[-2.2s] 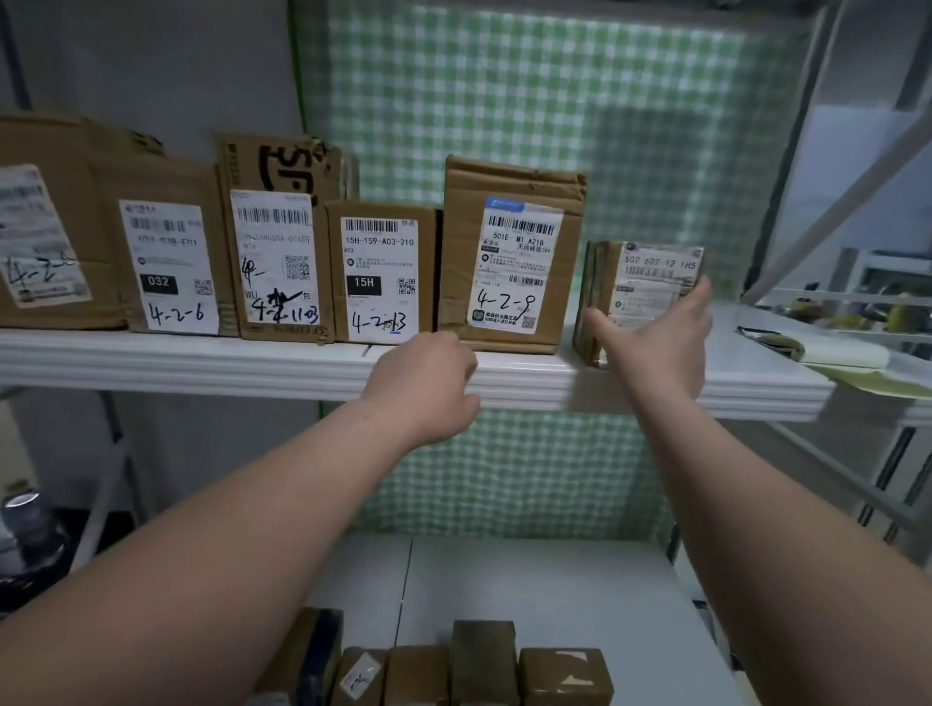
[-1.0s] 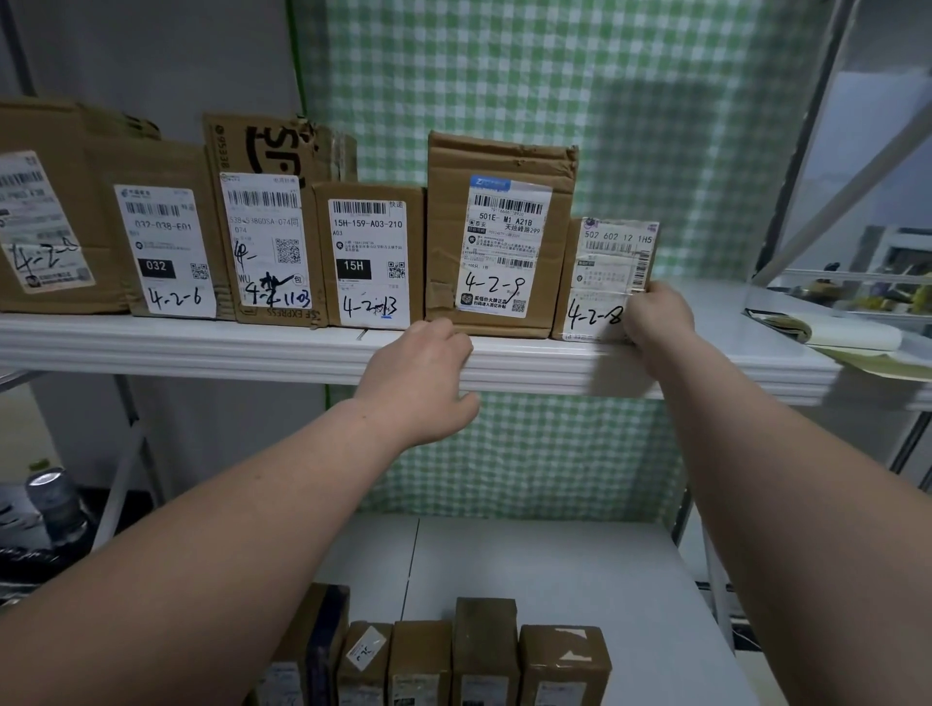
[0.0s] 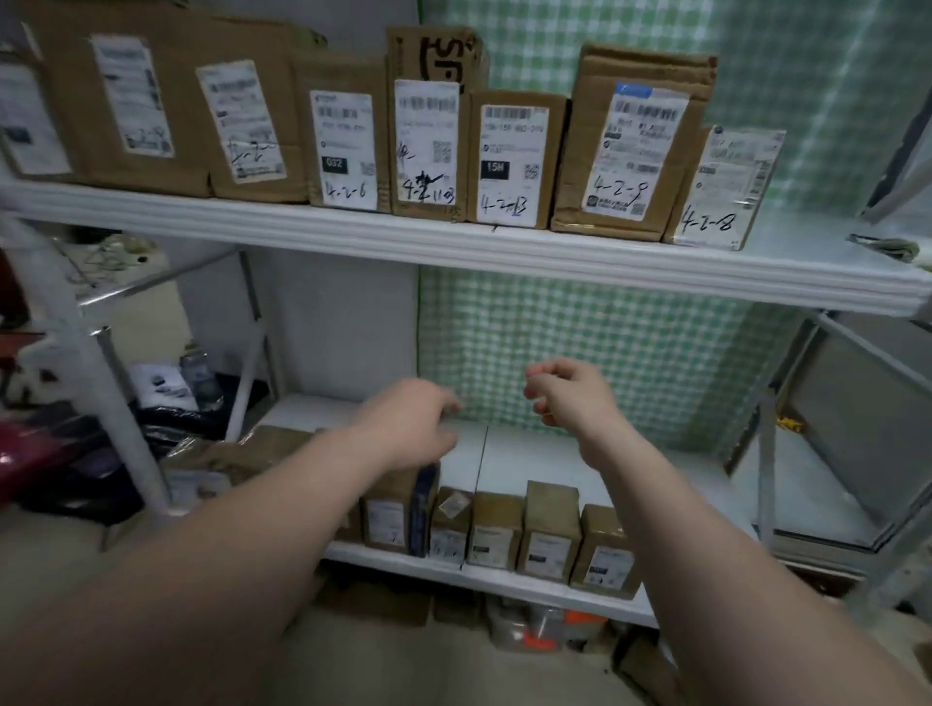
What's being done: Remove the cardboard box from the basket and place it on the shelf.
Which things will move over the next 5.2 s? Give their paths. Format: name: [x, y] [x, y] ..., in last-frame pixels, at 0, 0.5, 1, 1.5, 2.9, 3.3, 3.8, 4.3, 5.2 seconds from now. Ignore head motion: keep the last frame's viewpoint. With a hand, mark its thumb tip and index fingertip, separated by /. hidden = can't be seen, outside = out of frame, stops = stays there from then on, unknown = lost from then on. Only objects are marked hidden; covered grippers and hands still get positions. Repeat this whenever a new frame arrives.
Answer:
left hand: [460, 425]/[467, 396] outside outside outside outside outside outside outside outside
right hand: [535, 379]/[525, 377] [94, 668]/[79, 702] outside outside outside outside outside outside outside

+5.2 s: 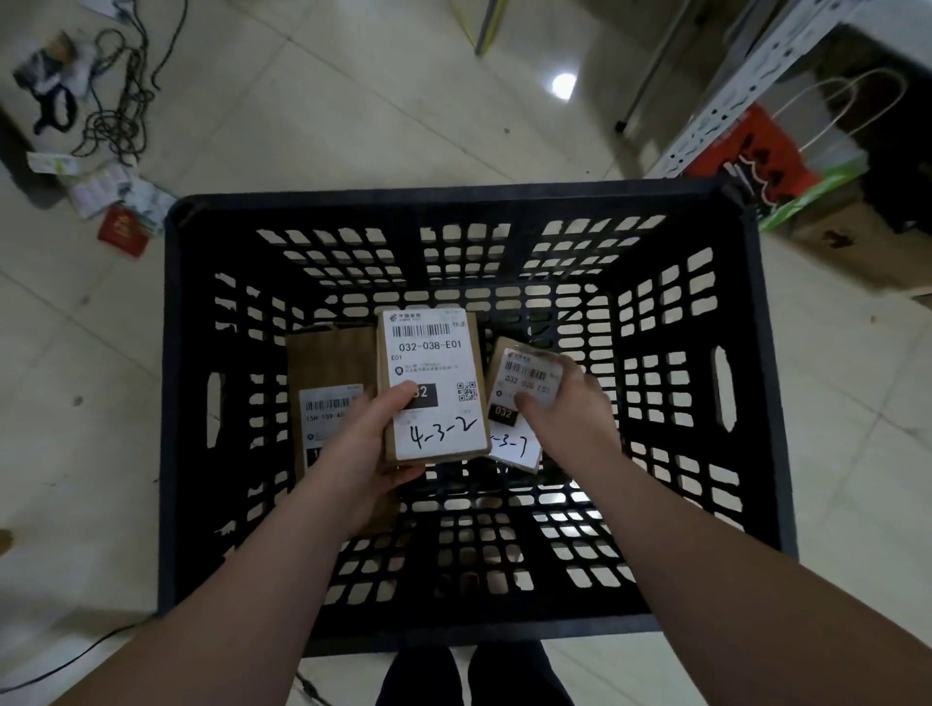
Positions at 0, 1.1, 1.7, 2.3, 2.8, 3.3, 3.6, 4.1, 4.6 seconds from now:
small cardboard box marked 4-3-2: [433, 384] [462, 454] hidden hidden hidden hidden hidden hidden hidden
taped cardboard box marked 4-3-7: [524, 403] [687, 430] hidden hidden hidden hidden hidden hidden outside
left hand: [414, 386]/[417, 385] [441, 456]/[408, 375] unknown
right hand: [520, 393]/[555, 353] [771, 457]/[700, 378] unknown

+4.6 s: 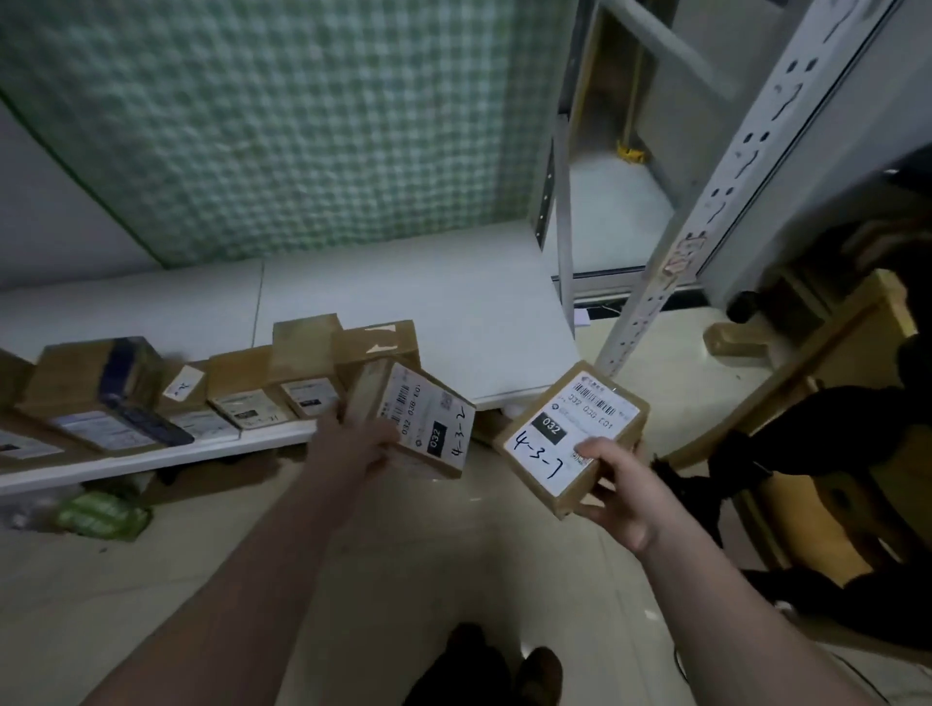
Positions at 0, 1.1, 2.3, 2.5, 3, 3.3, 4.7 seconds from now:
small cardboard box marked 4-3-2: [415, 416] [483, 360] [447, 372] [445, 365] stops
taped cardboard box marked 4-3-7: [572, 437] [531, 366] [527, 380] [524, 377] [524, 362] [511, 361] [498, 352]
left hand: [399, 426]/[354, 396] [481, 371]/[460, 331] [464, 426]/[462, 403] [463, 423]/[460, 398] [463, 420]/[462, 402] [484, 419]/[487, 408] [499, 425]/[509, 392]
right hand: [570, 450]/[585, 428] [531, 359]/[549, 334] [530, 364]/[518, 368] [527, 360]/[515, 365] [529, 360]/[527, 343] [517, 385]/[539, 322] [508, 382]/[512, 348]

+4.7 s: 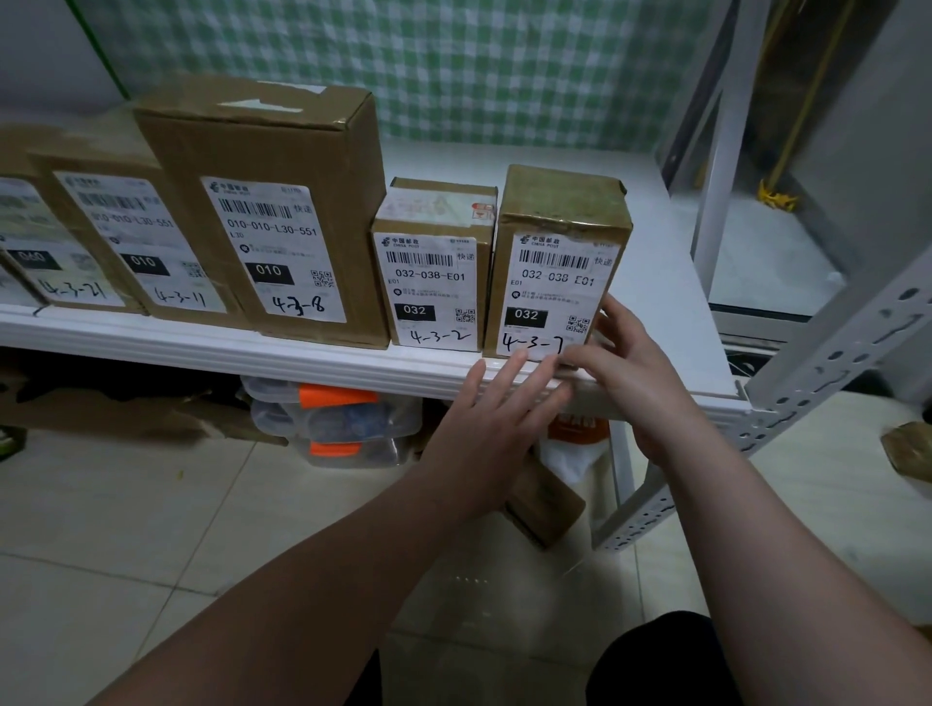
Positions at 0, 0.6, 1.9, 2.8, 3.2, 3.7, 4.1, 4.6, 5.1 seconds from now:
taped cardboard box marked 4-3-7: [556, 266] [553, 268] [525, 244] stops

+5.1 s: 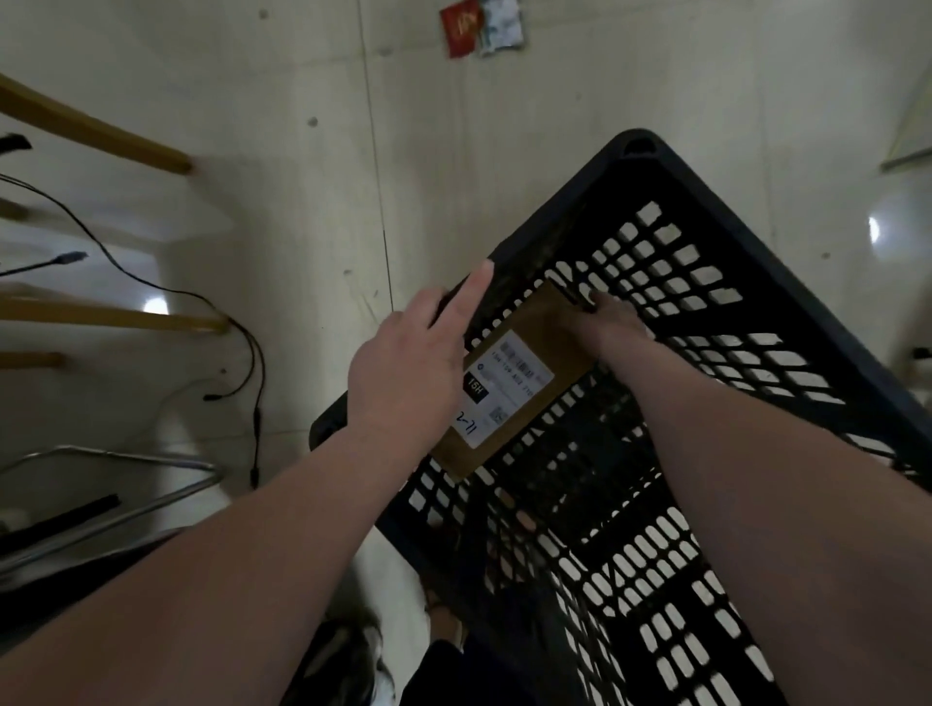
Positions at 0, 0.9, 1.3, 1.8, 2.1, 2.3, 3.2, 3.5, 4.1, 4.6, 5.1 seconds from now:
tall cardboard box marked 4-2-11: [510, 378] [733, 637] hidden hidden hidden hidden hidden hidden hidden hidden hidden
left hand: [459, 336]/[475, 258] outside/[682, 456] unknown
right hand: [551, 304]/[590, 289] outside unknown

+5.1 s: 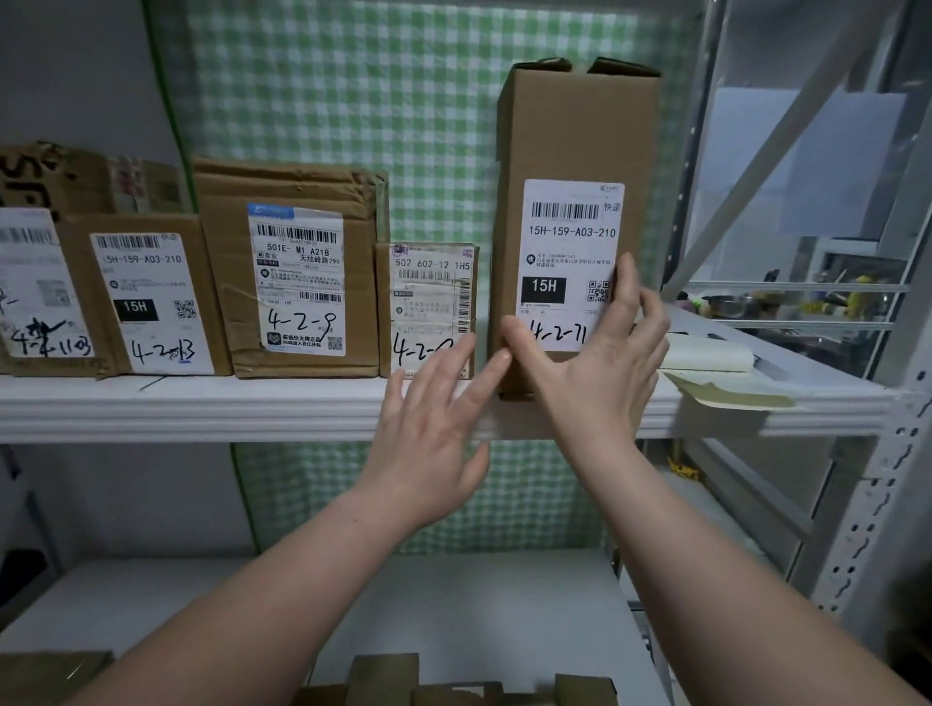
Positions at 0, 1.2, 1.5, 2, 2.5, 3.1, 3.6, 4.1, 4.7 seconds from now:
tall cardboard box marked 4-2-11: [574, 229] [545, 229] [538, 228] hidden hidden hidden hidden hidden hidden
left hand: [489, 443]/[496, 347] [507, 457]/[521, 379] [414, 440]/[418, 388] outside outside outside outside outside outside
right hand: [510, 318]/[623, 257] [574, 352]/[577, 307] [507, 320]/[516, 292] outside outside outside outside outside outside

